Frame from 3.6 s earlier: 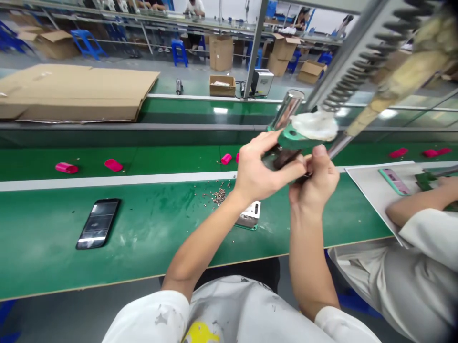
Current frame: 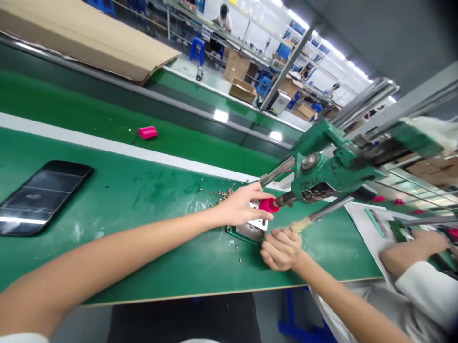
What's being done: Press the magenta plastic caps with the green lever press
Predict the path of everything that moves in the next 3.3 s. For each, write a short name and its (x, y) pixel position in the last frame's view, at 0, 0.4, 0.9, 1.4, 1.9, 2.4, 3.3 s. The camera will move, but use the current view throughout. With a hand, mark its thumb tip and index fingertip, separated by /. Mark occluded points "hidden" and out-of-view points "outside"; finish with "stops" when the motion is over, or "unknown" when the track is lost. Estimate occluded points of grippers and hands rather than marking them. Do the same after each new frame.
metal press lever with taped grip: (301, 225) (332, 205) (381, 173) (456, 124) outside (452, 117) outside
magenta plastic cap: (268, 205) (270, 206) (231, 139) (232, 144) (238, 148) stops
magenta plastic cap: hidden (272, 163) (272, 163) (272, 163) hidden hidden (245, 147)
left hand: (276, 220)/(279, 203) (277, 220)/(280, 204) (245, 158)/(246, 148) (211, 149)/(209, 139) (220, 166)/(211, 168) (221, 145)/(220, 161) (247, 153)/(240, 147)

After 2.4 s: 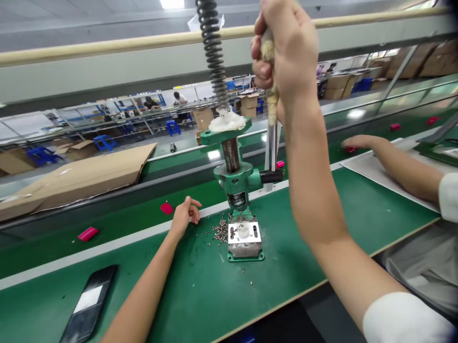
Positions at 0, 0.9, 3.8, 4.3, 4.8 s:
magenta plastic cap: hidden (204, 188) hidden hidden (222, 200)
left hand: (190, 197)/(200, 206) (215, 187)/(210, 185) unknown
right hand: (265, 3)/(262, 37) outside/(257, 39) outside/(256, 26) unknown

